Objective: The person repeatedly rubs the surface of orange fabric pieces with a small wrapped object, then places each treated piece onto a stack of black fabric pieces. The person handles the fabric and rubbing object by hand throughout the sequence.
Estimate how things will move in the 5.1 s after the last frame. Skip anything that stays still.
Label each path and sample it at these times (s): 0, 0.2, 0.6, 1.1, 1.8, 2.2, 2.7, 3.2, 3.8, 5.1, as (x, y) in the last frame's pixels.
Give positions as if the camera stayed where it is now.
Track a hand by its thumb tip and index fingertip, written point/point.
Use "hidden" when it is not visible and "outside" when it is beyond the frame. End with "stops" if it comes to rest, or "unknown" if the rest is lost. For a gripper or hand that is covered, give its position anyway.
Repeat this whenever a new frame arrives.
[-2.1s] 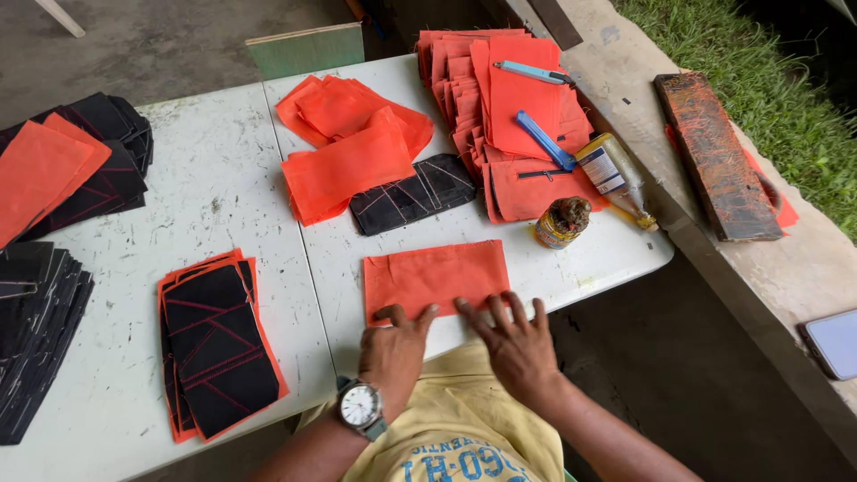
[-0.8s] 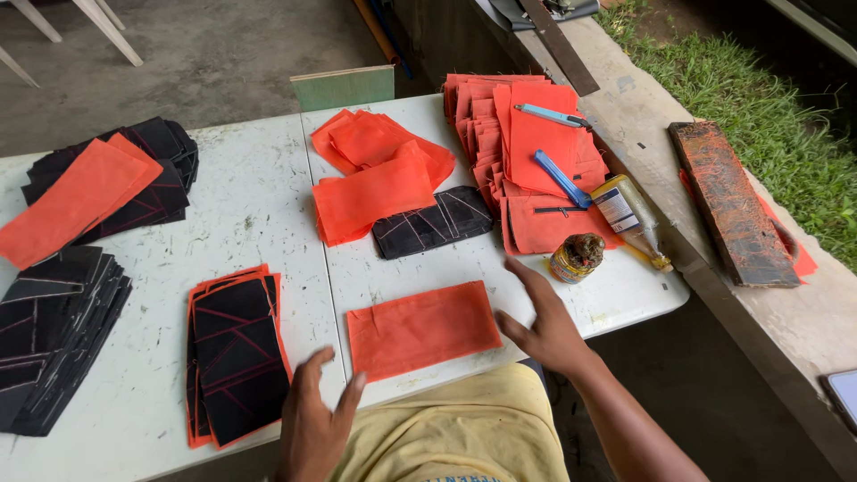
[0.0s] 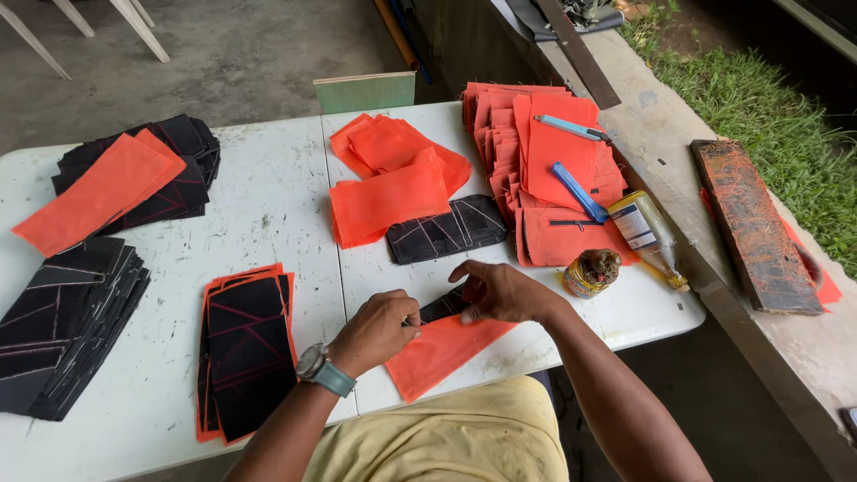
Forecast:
orange fabric piece with black backing: (442, 345) (450, 354) (453, 348) (453, 339) (451, 340) (451, 337) (453, 328) (454, 332) (449, 339) (431, 337)
left hand: (420, 330)/(411, 325) (422, 329)/(413, 321) (421, 340)/(419, 310) (412, 319)/(399, 305) (410, 315)/(396, 304) (413, 313)/(396, 298) (402, 309)/(394, 285) (386, 320)/(371, 299) (378, 304)/(372, 296) (474, 328)/(470, 327)
right hand: (466, 327)/(458, 286) (471, 365)/(446, 303) (470, 316)/(458, 293) (466, 298)/(470, 278) (465, 299)/(476, 283) (465, 294)/(471, 274) (430, 338)/(423, 318) (433, 349)/(411, 324) (420, 379)/(401, 339) (479, 297)/(483, 256)

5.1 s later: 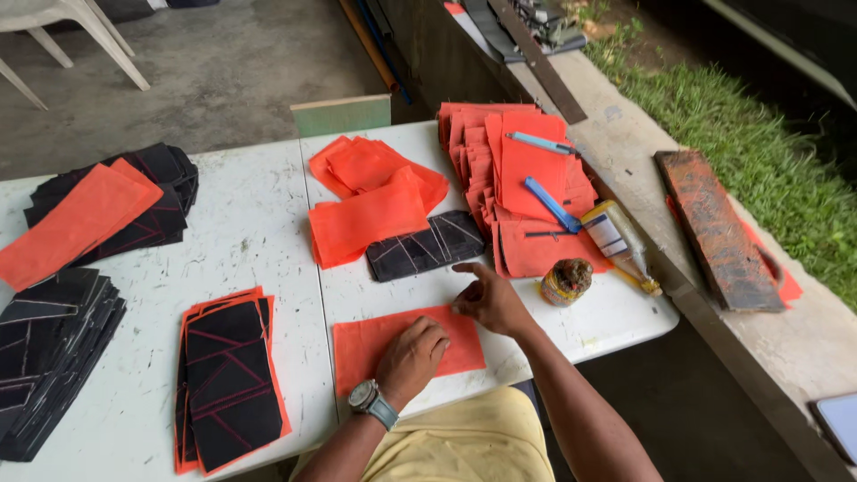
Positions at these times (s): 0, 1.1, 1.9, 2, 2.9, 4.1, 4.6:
orange fabric piece with black backing: (407, 348) (404, 355) (407, 349) (411, 342) (433, 324) (433, 327) (437, 334)
small glue-crusted jar with yellow label: (566, 281) (566, 281) (566, 281) (566, 281) (453, 323) (508, 275) (457, 324)
left hand: (448, 336)/(444, 335) (427, 342)/(429, 332) (408, 381)/(392, 325) (412, 374)/(392, 318) (390, 362)/(413, 318) (383, 356)/(421, 318) (389, 369)/(427, 317)
right hand: (453, 305)/(455, 263) (446, 335)/(436, 322) (435, 344)/(444, 301) (475, 348)/(487, 305) (449, 343)/(457, 291) (490, 306)/(508, 261) (462, 322)/(464, 281)

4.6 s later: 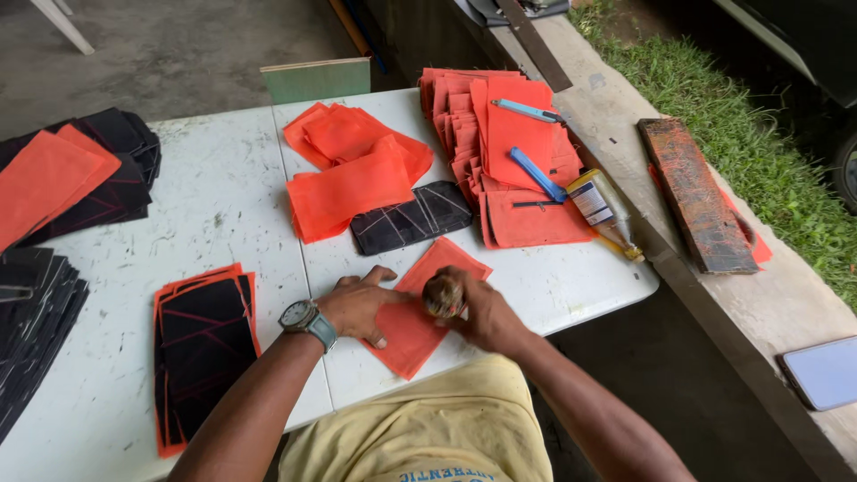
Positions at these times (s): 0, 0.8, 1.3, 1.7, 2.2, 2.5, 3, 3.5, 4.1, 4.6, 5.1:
orange fabric piece with black backing: (424, 307) (427, 300) (423, 300) (423, 297) (420, 291) (427, 287) (399, 308) (396, 299) (396, 304) (393, 310) (407, 307)
small glue-crusted jar with yellow label: (445, 296) (415, 338) (441, 327) (487, 237) (455, 250) (434, 331) (485, 266) (447, 235) (476, 300) (473, 308) (447, 338)
left hand: (376, 343)/(413, 290) (381, 346)/(411, 288) (376, 343)/(409, 287) (378, 344)/(411, 288) (381, 342)/(412, 284) (384, 338)/(412, 281) (389, 318)/(401, 295) (417, 327)/(416, 298) (422, 319)/(416, 287) (393, 334)/(410, 318) (378, 315)/(401, 282)
right hand: (450, 294)/(452, 252) (419, 366)/(413, 315) (442, 344)/(437, 305) (474, 257)/(494, 215) (443, 286)/(456, 237) (436, 353)/(438, 308) (475, 298)/(492, 250) (449, 268)/(450, 231) (471, 312)/(482, 259) (475, 337)/(477, 286) (437, 365)/(452, 292)

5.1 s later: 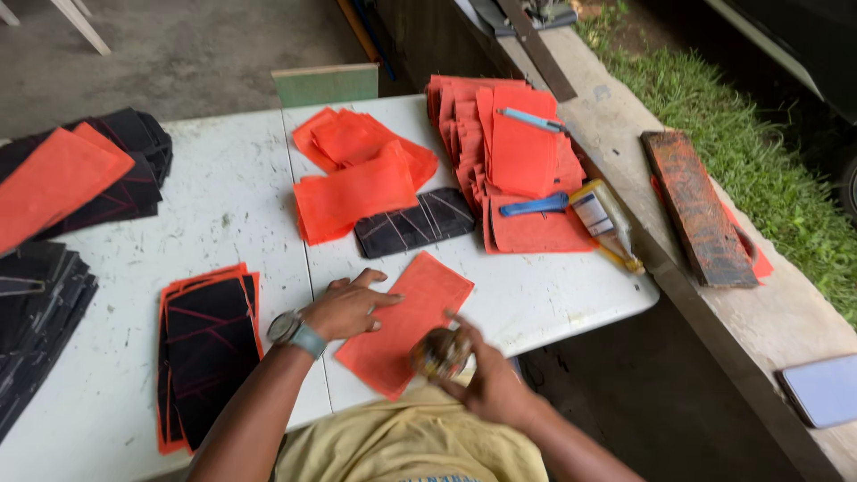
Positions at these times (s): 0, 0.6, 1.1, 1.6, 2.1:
small glue-crusted jar with yellow label: (443, 355) (397, 343) (471, 268) (403, 340) (426, 333)
right hand: (435, 382)/(450, 309) (413, 359)/(403, 312) (461, 309)/(472, 259) (410, 376)/(399, 329) (420, 370)/(408, 325)

